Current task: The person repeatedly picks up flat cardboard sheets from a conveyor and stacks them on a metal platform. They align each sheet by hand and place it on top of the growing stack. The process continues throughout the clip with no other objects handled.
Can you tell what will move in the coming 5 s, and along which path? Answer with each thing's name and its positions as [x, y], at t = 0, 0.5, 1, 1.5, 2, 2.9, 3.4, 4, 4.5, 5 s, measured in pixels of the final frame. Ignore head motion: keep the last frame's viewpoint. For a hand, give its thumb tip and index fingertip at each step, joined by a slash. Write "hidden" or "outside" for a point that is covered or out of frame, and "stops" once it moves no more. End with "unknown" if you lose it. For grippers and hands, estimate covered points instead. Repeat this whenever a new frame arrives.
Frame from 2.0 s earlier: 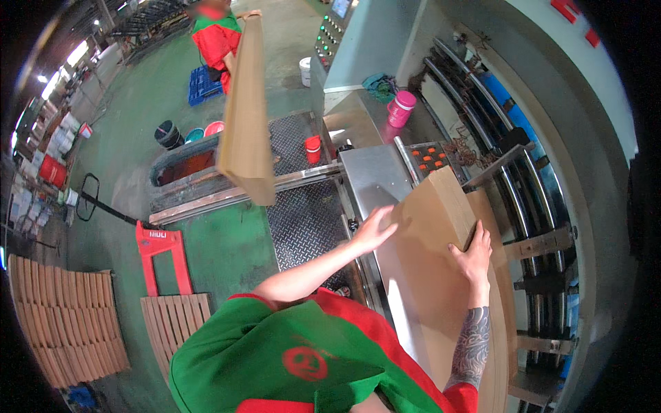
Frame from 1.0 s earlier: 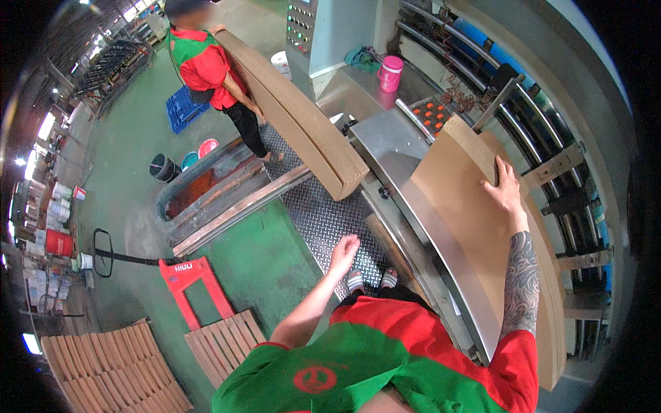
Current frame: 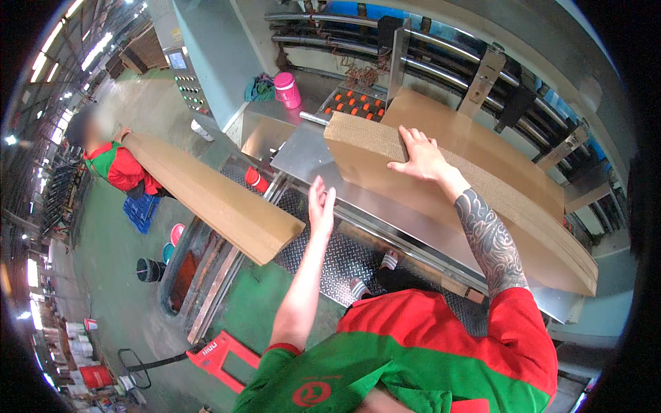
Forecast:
stack of brown cardboard sheets: [439, 186] [440, 197] [437, 207] [432, 230] [427, 258] stops
thin stack of brown cardboard sheets: hidden hidden hidden hidden [436, 150] [444, 166] [456, 143] [475, 114] [478, 151] [469, 174]
left hand: [332, 190]/[318, 177] [313, 107]/[330, 106] [331, 117]/[330, 108] [333, 132]/[333, 122] [342, 122]/[341, 113] [343, 165]/[349, 152] [345, 123]/[346, 118] [355, 44]/[356, 45] [348, 84]/[349, 90] [359, 121]/[356, 131]
right hand: [392, 166]/[404, 126] [387, 169]/[403, 137] [420, 148]/[432, 128] [439, 170]/[451, 153] [441, 164]/[454, 153] [441, 164]/[458, 152] [473, 136]/[493, 125] [528, 240]/[514, 238] [515, 238]/[508, 232] [515, 237]/[503, 242]

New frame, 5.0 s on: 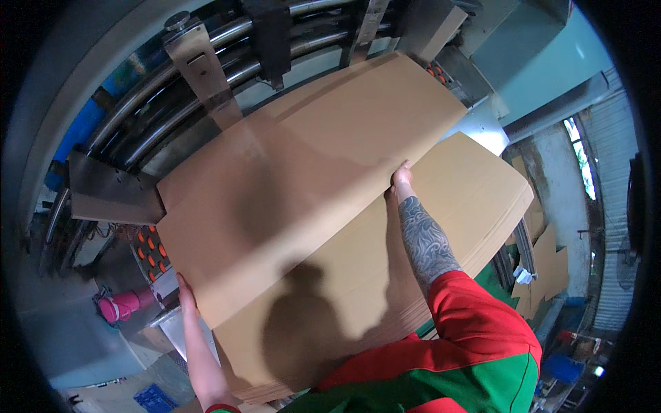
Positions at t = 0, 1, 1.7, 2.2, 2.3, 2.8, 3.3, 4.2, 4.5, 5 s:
stack of brown cardboard sheets: [367, 274] [367, 274] [367, 274] [367, 274] [367, 274] [367, 274] [352, 256] [308, 195] [299, 197] [307, 199]
thin stack of brown cardboard sheets: [305, 181] [293, 158] [282, 159] [309, 157] [309, 152] [270, 152] stops
left hand: [177, 275]/[186, 273] [171, 264]/[172, 260] [186, 262]/[195, 255] [188, 259]/[196, 253] [187, 258]/[196, 253] [179, 351]/[183, 340] [196, 383]/[204, 358] [321, 372]/[315, 371] [372, 401]/[375, 396] [449, 323]/[456, 309]
right hand: [406, 158]/[397, 168] [385, 129]/[379, 132] [387, 134]/[379, 138] [386, 133]/[377, 133] [385, 133]/[376, 134] [424, 265]/[412, 231] [426, 291]/[413, 262] [379, 195]/[361, 169] [376, 199]/[360, 168] [380, 201]/[365, 170]

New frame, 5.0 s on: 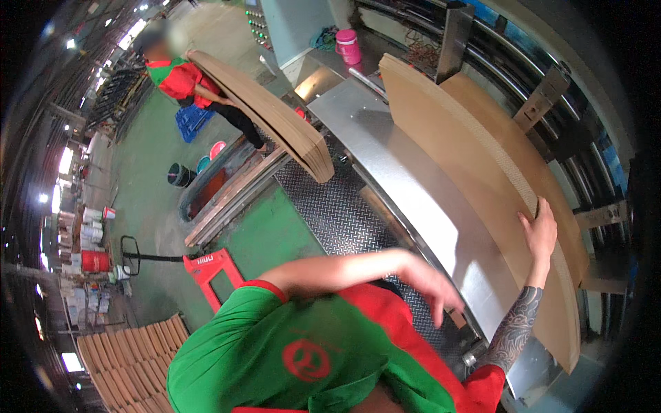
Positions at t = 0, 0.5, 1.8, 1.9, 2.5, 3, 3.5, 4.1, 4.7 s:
stack of brown cardboard sheets: [485, 191] [481, 182] [484, 193] [484, 190] [497, 187] [486, 167] [491, 168] [494, 172] [488, 178]
thick stack of brown cardboard sheets: [266, 114] [266, 114] [289, 78] [290, 77] [331, 93] [387, 133] [421, 164] [431, 165] [432, 156]
left hand: [441, 302]/[445, 314] [312, 201]/[311, 159] [303, 93]/[326, 70] [308, 94]/[328, 70] [393, 155]/[418, 126] [490, 267]/[514, 241] [541, 339]/[555, 330] [417, 171]/[445, 126] [433, 174]/[455, 136]
right hand: [524, 216]/[540, 197] [524, 222]/[541, 204] [522, 232]/[540, 221] [522, 232]/[540, 221] [521, 231]/[540, 219] [523, 220]/[543, 211] [523, 208]/[537, 208] [528, 212]/[535, 213] [525, 222]/[532, 218]

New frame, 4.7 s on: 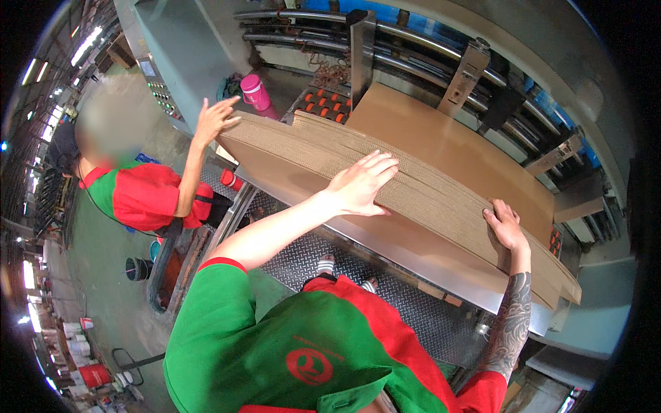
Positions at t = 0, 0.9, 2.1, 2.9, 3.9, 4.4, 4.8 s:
stack of brown cardboard sheets: [434, 178] [433, 177] [414, 190] [419, 199] [428, 199] [423, 206] [426, 201]
thick stack of brown cardboard sheets: [377, 191] [376, 192] [351, 186] [358, 192] [370, 202] [379, 223] [388, 223]
left hand: [386, 212]/[396, 168] [447, 241]/[456, 196] [253, 119]/[260, 121] [249, 122]/[257, 124] [250, 127]/[255, 128] [246, 127]/[252, 130] [244, 127]/[250, 128]
right hand: [486, 213]/[490, 204] [486, 207]/[493, 200] [502, 223]/[515, 221] [498, 218]/[514, 219] [497, 206]/[519, 214] [473, 236]/[507, 214] [474, 226]/[512, 199]

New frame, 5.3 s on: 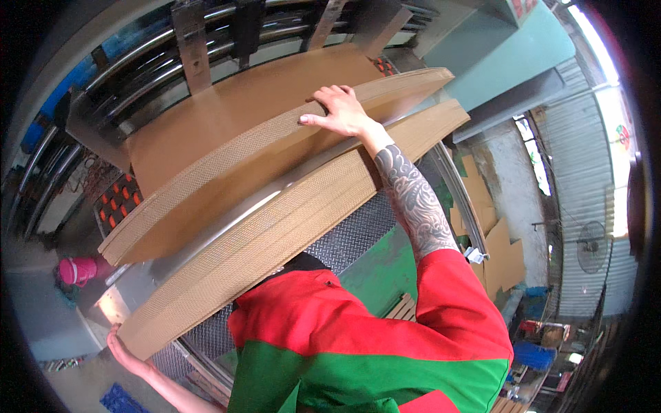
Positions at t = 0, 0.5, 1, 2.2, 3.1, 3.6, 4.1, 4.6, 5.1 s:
stack of brown cardboard sheets: [268, 160] [261, 163] [251, 166] [250, 163] [263, 155] [256, 154] [241, 123] [244, 128] [246, 132]
thick stack of brown cardboard sheets: [289, 225] [297, 249] [297, 259] [282, 244] [293, 235] [278, 231] [246, 201] [244, 208] [238, 198]
left hand: [112, 337]/[114, 328] [124, 352]/[125, 345] [133, 361]/[133, 357] [131, 335]/[127, 324] [246, 315]/[205, 286] [243, 293]/[203, 254] [223, 239]/[173, 199] [209, 235]/[171, 207] [86, 304]/[91, 269]
right hand: [302, 123]/[313, 102] [304, 136]/[306, 98] [309, 138]/[311, 106] [308, 129]/[310, 99] [304, 134]/[310, 104] [302, 117]/[309, 90] [304, 111]/[305, 76] stops

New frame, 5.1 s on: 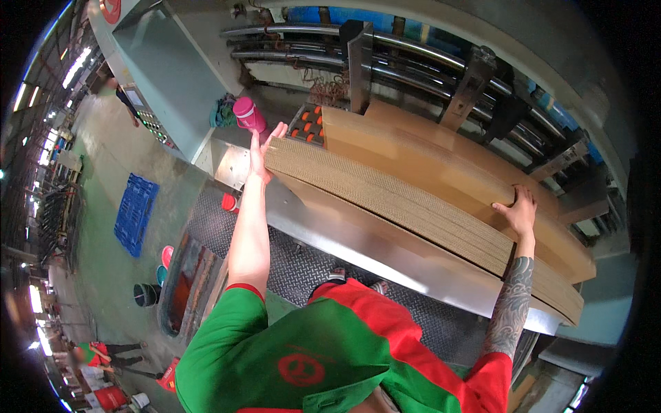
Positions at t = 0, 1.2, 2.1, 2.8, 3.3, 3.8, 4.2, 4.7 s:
stack of brown cardboard sheets: [454, 181] [451, 181] [441, 198] [401, 144] [416, 165] [407, 172] [417, 188] [396, 177]
thick stack of brown cardboard sheets: [408, 212] [425, 221] [410, 231] [369, 214] [365, 221] stops
left hand: [251, 129]/[277, 124] [271, 143]/[289, 140] [287, 159]/[288, 152] [309, 144]/[307, 137] [414, 139]/[407, 123] [440, 146]/[431, 147] [441, 157]/[429, 160] [445, 165]/[434, 172]
right hand: [496, 208]/[514, 185] [493, 212]/[512, 192] [491, 232]/[505, 208] [435, 166]/[449, 145] [430, 175]/[443, 159] [429, 183]/[441, 165] [424, 196]/[439, 176] [427, 204]/[441, 183]

